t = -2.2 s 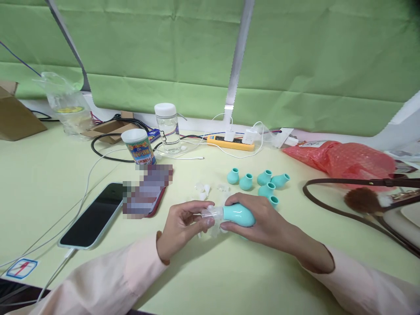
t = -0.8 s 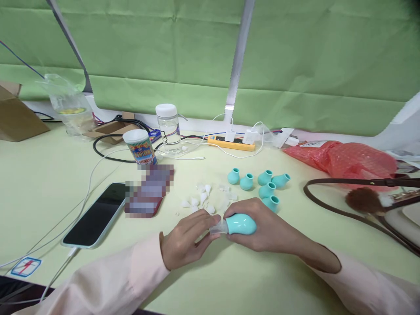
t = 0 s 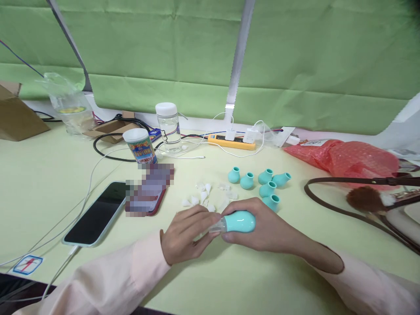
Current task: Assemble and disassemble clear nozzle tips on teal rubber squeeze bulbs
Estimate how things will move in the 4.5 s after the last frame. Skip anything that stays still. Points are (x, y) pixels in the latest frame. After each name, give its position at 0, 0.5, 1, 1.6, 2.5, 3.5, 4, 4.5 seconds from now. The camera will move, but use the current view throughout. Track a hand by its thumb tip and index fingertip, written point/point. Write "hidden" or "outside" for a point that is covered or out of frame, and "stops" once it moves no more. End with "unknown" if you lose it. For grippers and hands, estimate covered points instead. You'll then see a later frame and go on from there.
teal rubber squeeze bulb: (240, 221) (249, 207) (245, 215) (243, 217) (246, 216) (241, 222) (241, 219) (253, 201)
clear plastic nozzle tube: (218, 226) (225, 206) (222, 213) (222, 210) (223, 213) (221, 218) (221, 214) (244, 186)
translucent white nozzle tip: (195, 200) (200, 203) (204, 205) (208, 207) (210, 211) (210, 217) (209, 213) (236, 177)
left hand: (216, 232)/(224, 218) (195, 224)/(203, 227) (204, 206)/(203, 201) (206, 209)/(207, 206) (209, 219)/(210, 209) (212, 226)/(211, 219) (212, 221)/(209, 216) (205, 203)/(206, 199)
right hand: (226, 236)/(223, 229) (228, 216)/(230, 207) (227, 222)/(225, 217) (228, 220)/(226, 211) (229, 222)/(230, 220) (230, 225)/(228, 219) (224, 225)/(224, 216) (240, 196)/(244, 191)

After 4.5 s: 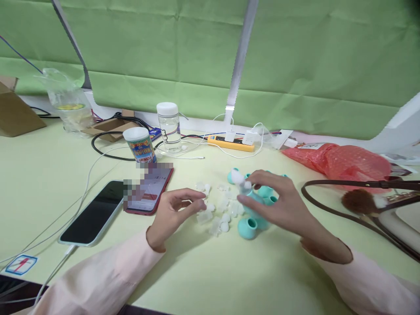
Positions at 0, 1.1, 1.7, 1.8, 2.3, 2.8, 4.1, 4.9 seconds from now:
teal rubber squeeze bulb: (253, 201) (251, 173) stops
clear plastic nozzle tube: (244, 186) (259, 166) stops
translucent white nozzle tip: (237, 178) (264, 161) (262, 161) stops
left hand: (206, 203)/(207, 199) (197, 214)/(205, 209) (205, 215)/(209, 210) (205, 216)/(210, 211) (208, 218)/(210, 214) (215, 217)/(215, 211) (206, 210)/(211, 216) (213, 215)/(219, 212)
right hand: (241, 196)/(244, 191) (255, 166)/(260, 157) (256, 163)/(266, 150) (257, 164)/(262, 154) (226, 233)/(216, 223) (219, 219)/(216, 210) (222, 219)/(221, 215) (220, 220)/(217, 214)

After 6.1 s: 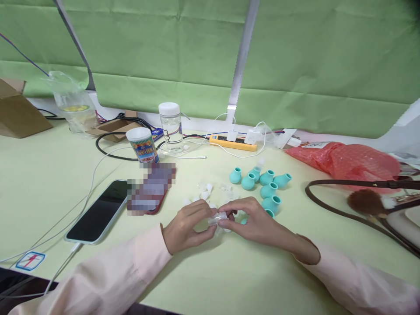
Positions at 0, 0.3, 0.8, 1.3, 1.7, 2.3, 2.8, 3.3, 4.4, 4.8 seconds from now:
teal rubber squeeze bulb: (245, 222) (245, 222) (245, 222) (250, 225) (243, 206) (240, 210) (237, 212) (236, 213) (242, 204) (239, 209)
clear plastic nozzle tube: (219, 218) (219, 213) (214, 211) (213, 211) (213, 211) (215, 210) (215, 211) (216, 217) (227, 202) (217, 208)
left hand: (215, 225)/(223, 216) (215, 221)/(220, 208) (211, 216)/(214, 206) (215, 218)/(214, 206) (214, 219)/(214, 206) (214, 218)/(214, 206) (215, 219)/(215, 205) (216, 224)/(222, 210) (196, 213)/(202, 211) (201, 203)/(203, 203)
right hand: (220, 225)/(217, 220) (222, 219)/(218, 213) (244, 231)/(238, 213) (259, 234)/(247, 224) (240, 216)/(231, 207) (235, 219)/(231, 210) (231, 216)/(227, 210) (230, 225)/(225, 215) (227, 213)/(229, 207) (223, 218)/(226, 211)

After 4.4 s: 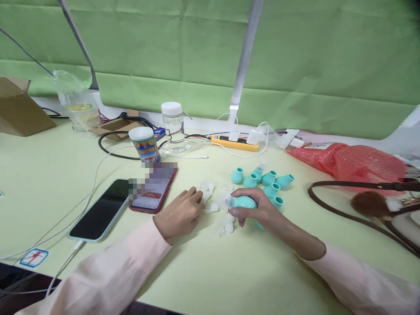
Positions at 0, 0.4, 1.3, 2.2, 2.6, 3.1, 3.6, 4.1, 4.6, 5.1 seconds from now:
teal rubber squeeze bulb: (245, 204) (242, 209) (244, 212) (241, 215) (241, 219) (248, 205) (255, 195) stops
clear plastic nozzle tube: (230, 202) (220, 207) (222, 209) (221, 213) (222, 214) (251, 196) (261, 188) stops
translucent white nozzle tip: hidden hidden (211, 208) (212, 212) (211, 212) (251, 189) (263, 183) stops
left hand: (198, 212)/(205, 211) (203, 203)/(206, 203) (213, 215)/(212, 209) (216, 220)/(213, 219) (214, 218)/(213, 211) (215, 211)/(217, 204) (203, 207)/(211, 203) (206, 215)/(211, 210) (203, 212)/(206, 214) (213, 210)/(216, 210)
right hand: (231, 213)/(232, 207) (226, 218)/(229, 211) (227, 218)/(229, 213) (225, 223)/(227, 217) (225, 222)/(222, 216) (249, 200)/(251, 198) (259, 189)/(258, 185) (253, 186)/(251, 181) (237, 215)/(219, 205) (239, 210)/(223, 205)

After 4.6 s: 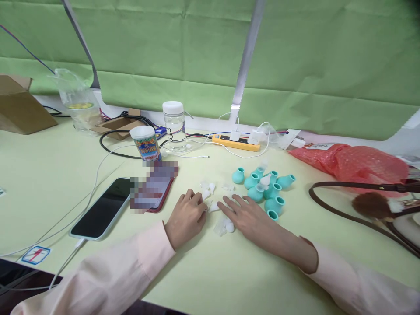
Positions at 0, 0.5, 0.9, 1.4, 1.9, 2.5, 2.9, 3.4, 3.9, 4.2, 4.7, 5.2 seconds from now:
clear plastic nozzle tube: hidden hidden (223, 208) (223, 213) (223, 216) (225, 224) (224, 227) (223, 224) (224, 221) (224, 218) (254, 185) (270, 202)
left hand: (204, 211)/(206, 213) (214, 210)/(217, 210) (221, 215)/(224, 212) (221, 216)/(221, 214) (215, 219)/(222, 218) (217, 229)/(220, 222) (214, 233)/(218, 226) (220, 227)/(228, 215) (218, 224)/(225, 215) (222, 226)/(224, 212) (228, 242)/(239, 222) (225, 238)/(236, 223)
right hand: (238, 215)/(219, 205) (240, 210)/(224, 204) (224, 215)/(220, 204) (223, 220)/(221, 206) (222, 222)/(220, 208) (225, 222)/(220, 223) (224, 226)/(216, 223) (225, 219)/(222, 229) (225, 233)/(215, 215) (223, 226)/(219, 215) (254, 186)/(251, 188) (270, 212)/(272, 216)

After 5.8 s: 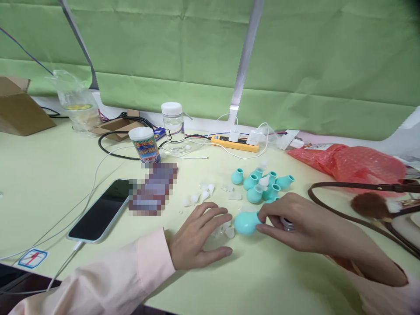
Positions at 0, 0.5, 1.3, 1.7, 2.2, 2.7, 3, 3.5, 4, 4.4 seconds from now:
teal rubber squeeze bulb: (247, 223) (207, 210) (210, 211) (209, 210) (206, 208) (204, 212) (205, 216) (206, 219) (207, 226) (206, 225)
clear plastic nozzle tube: (287, 224) (258, 219) (247, 217) (238, 209) (234, 200) (229, 214) (230, 220) (229, 224) (228, 228) (227, 229)
left hand: (229, 251)/(234, 219) (209, 218)/(212, 200) (216, 215)/(213, 204) (217, 212)/(212, 203) (214, 207)/(212, 200) (218, 214)/(214, 210) (223, 225)/(219, 214) (224, 231)/(219, 215) (225, 241)/(221, 221) (225, 243)/(219, 217)
right hand: (261, 226)/(266, 230) (242, 228)/(243, 211) (236, 223)/(237, 220) (234, 223)/(232, 205) (231, 206)/(226, 207) (231, 220)/(239, 228) (232, 228)/(236, 230) (230, 232)/(244, 239) (227, 230)/(243, 239) (226, 225)/(246, 234)

